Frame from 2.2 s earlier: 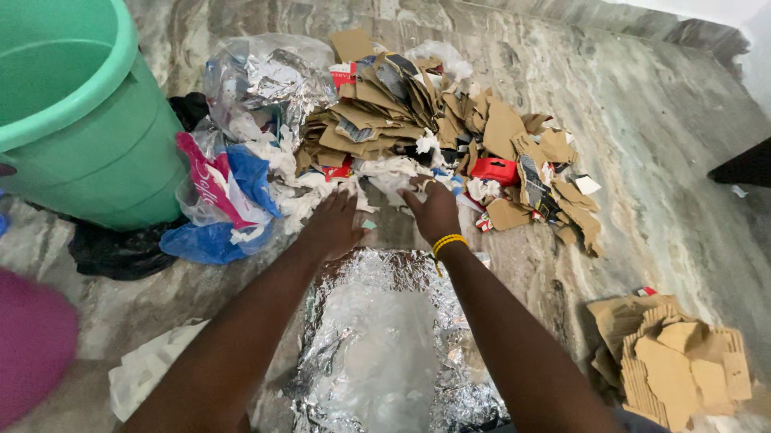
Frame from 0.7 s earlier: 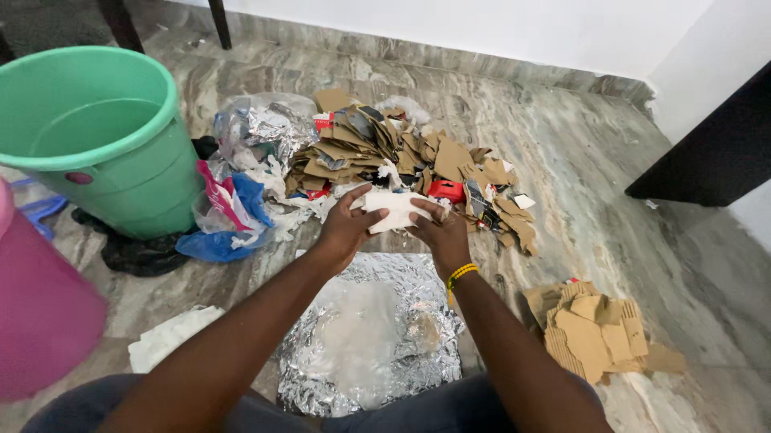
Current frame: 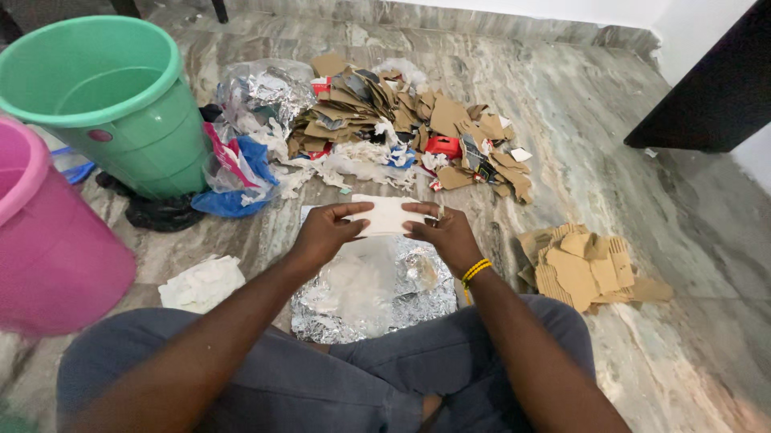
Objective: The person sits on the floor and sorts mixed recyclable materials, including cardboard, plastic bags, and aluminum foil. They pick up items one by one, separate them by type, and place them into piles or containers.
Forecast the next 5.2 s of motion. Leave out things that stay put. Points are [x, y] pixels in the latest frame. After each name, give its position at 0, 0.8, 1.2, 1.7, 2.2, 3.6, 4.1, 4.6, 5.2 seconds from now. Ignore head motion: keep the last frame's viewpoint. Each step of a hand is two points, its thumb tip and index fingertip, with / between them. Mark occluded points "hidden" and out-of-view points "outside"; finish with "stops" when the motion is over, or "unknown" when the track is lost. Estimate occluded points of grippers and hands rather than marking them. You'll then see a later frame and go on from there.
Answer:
folded white paper napkin: [385, 216] [182, 256] [185, 301] [194, 292] [205, 278] stops
blue plastic bag: [227, 202] [227, 202] [227, 202] [227, 202] [227, 202] [274, 115] [344, 162] [374, 175] [387, 218]
small white tissue scrap: hidden hidden hidden hidden hidden hidden [379, 159] [420, 210] [449, 226]
left hand: [369, 226]/[373, 209] [150, 275]/[162, 255] [166, 313]/[165, 293] [197, 329]/[193, 302] [148, 256]/[162, 251] [249, 132]/[245, 124] [315, 184]/[319, 164] [357, 188]/[357, 162] [360, 232]/[357, 212]
right hand: [409, 228]/[404, 211] [207, 252]/[198, 241] [204, 304]/[188, 286] [199, 310]/[211, 299] [215, 288]/[206, 285] [293, 143]/[286, 102] [374, 190]/[376, 174] [391, 211]/[394, 195] [427, 228]/[421, 219]

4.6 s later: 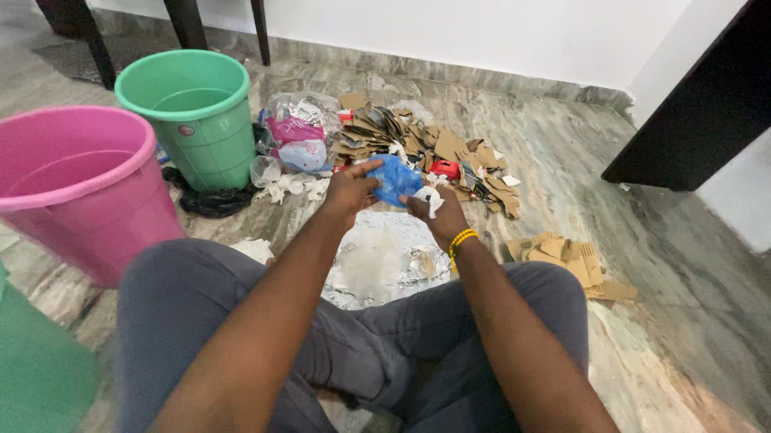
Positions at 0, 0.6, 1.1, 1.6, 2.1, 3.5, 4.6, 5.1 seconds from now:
blue plastic bag: [393, 180] [401, 219] [402, 256] [386, 265] [391, 266] [383, 267] stops
small white tissue scrap: [429, 200] [451, 221] [418, 246] hidden hidden [326, 216] [324, 181] [348, 170]
left hand: [381, 184]/[382, 165] [379, 226]/[377, 212] [380, 267]/[394, 249] [388, 284]/[388, 257] [390, 277]/[393, 255] [289, 200]/[286, 202] [311, 216]/[301, 201] [350, 174]/[345, 165]
right hand: [407, 199]/[410, 189] [434, 223]/[429, 215] [424, 263]/[409, 248] [412, 272]/[404, 259] [410, 284]/[417, 281] [316, 222]/[308, 215] [326, 186]/[334, 184] [355, 174]/[354, 171]

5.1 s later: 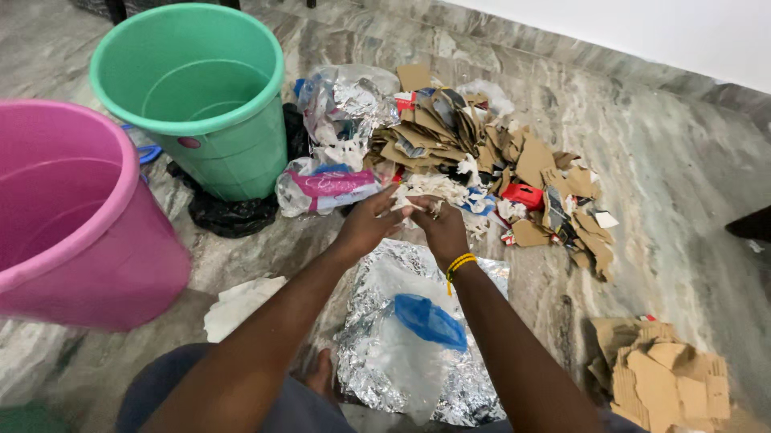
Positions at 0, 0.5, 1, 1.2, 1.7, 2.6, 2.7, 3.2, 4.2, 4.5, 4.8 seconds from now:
small white tissue scrap: [402, 201] [514, 227] [526, 278] [475, 324] [466, 310] [229, 328] [237, 317] [239, 317] hidden hidden hidden
pink and white plastic wrapper: [331, 186] [331, 186] [331, 186] [331, 186] [331, 186] [331, 186] [331, 186] [331, 186] [356, 184] [402, 216] [427, 239]
left hand: [405, 210]/[397, 188] [496, 225]/[500, 215] [515, 290]/[515, 267] [476, 312]/[472, 299] [468, 325]/[474, 305] [225, 348]/[232, 321] [230, 347]/[231, 319] [235, 354]/[228, 322] [342, 232]/[285, 201] [367, 213]/[357, 210] [400, 230]/[399, 219]
right hand: [411, 210]/[409, 202] [527, 234]/[525, 219] [540, 295]/[537, 281] [492, 328]/[492, 316] [474, 314]/[472, 306] [240, 353]/[230, 333] [248, 360]/[235, 332] [247, 360]/[229, 336] [371, 220]/[369, 193] [429, 221]/[435, 202] [466, 237]/[472, 218]

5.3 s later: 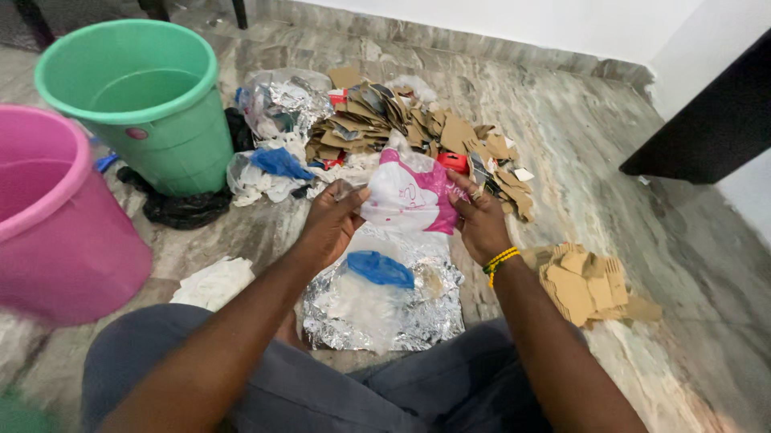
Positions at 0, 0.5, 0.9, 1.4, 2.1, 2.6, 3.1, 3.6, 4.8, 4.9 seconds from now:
pink and white plastic wrapper: [407, 195] [404, 245] [397, 264] [399, 269] [383, 277] [384, 277] [388, 277] stops
crumpled white tissue: hidden hidden hidden hidden hidden [285, 180] [285, 180] [285, 180] [275, 171] [273, 165]
crumpled blue plastic piece: [279, 164] [279, 164] [279, 164] [279, 164] [279, 164] [279, 164] [279, 164] [279, 164] [287, 145] [306, 137]
left hand: [363, 191]/[358, 185] [367, 224]/[364, 221] [371, 258]/[377, 231] [397, 277]/[399, 254] [362, 318]/[374, 251] [366, 320]/[376, 251] [370, 312]/[376, 250] [393, 251]/[380, 250] [277, 202]/[280, 186] [278, 201]/[277, 184]
right hand: [453, 197]/[449, 175] [450, 259]/[433, 232] [429, 261]/[430, 268] [404, 277]/[411, 246] [398, 294]/[401, 261] [392, 313]/[403, 256] [397, 295]/[406, 256] [398, 273]/[404, 257] [296, 184]/[294, 165] [305, 176]/[310, 147]

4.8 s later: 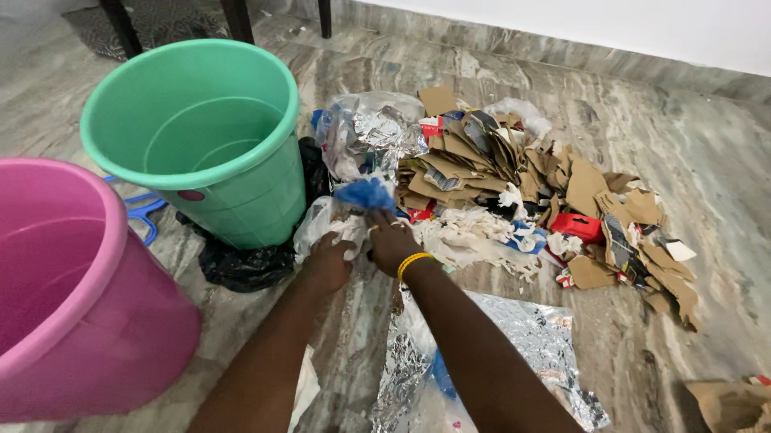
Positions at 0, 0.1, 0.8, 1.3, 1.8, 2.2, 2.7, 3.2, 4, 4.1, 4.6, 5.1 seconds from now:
crumpled white tissue: [349, 231] [348, 225] [361, 201] [442, 211] [541, 268] [578, 315] [531, 316] [265, 412] [257, 393] [254, 393] [268, 396] [268, 396]
crumpled blue plastic piece: [365, 195] [388, 185] [379, 209] [384, 223] stops
left hand: [348, 268]/[351, 246] [349, 269]/[349, 245] [356, 223]/[363, 211] [430, 220]/[428, 191] [527, 291]/[525, 251] [543, 328]/[541, 297] [530, 327]/[534, 290] [246, 427]/[263, 403] [262, 425]/[254, 377] [259, 424]/[256, 376] [248, 352]/[264, 319] [341, 297]/[348, 281]
right hand: [373, 250]/[372, 223] [385, 238]/[393, 202] [356, 239]/[384, 174] [435, 236]/[440, 209] [544, 285]/[541, 263] [613, 321]/[602, 301] [566, 338]/[556, 300] [293, 395]/[278, 384] outside/[264, 390] outside/[259, 395] [295, 398]/[295, 360] [361, 315]/[361, 298]

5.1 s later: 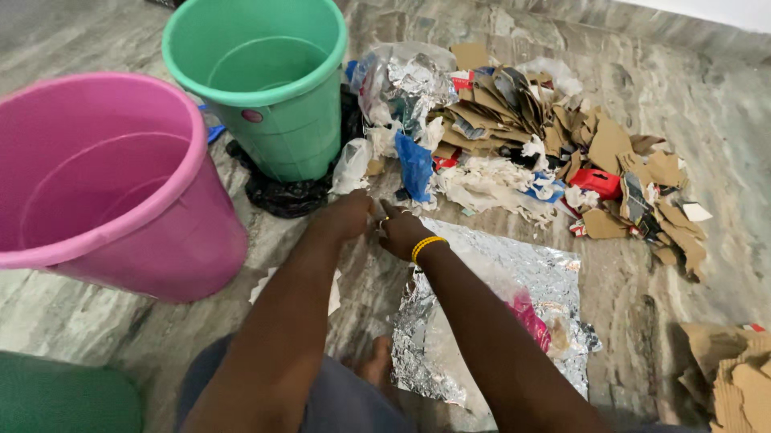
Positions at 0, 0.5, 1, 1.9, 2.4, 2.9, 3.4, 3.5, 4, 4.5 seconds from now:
clear plastic film piece: [376, 219] [401, 188] [529, 217] [505, 322] [503, 322] [506, 320] hidden hidden hidden hidden
translucent white plastic bag: [492, 186] [492, 186] [492, 186] [492, 186] [492, 186] [492, 186] [492, 186] [473, 185] [506, 145] [537, 152]
left hand: [363, 227]/[370, 215] [384, 182]/[387, 173] [497, 223]/[498, 190] [479, 329]/[479, 315] [489, 319]/[487, 308] [486, 283]/[486, 277] [441, 227]/[450, 208] [448, 223]/[457, 204] [468, 205]/[463, 172] [501, 168]/[514, 175]
right hand: [380, 243]/[381, 230] [413, 199]/[418, 192] [566, 223]/[559, 207] [526, 344]/[523, 319] [523, 351]/[511, 327] [536, 327]/[527, 316] [487, 234]/[484, 221] [477, 225]/[474, 212] [522, 150]/[526, 130] [580, 159]/[590, 143]

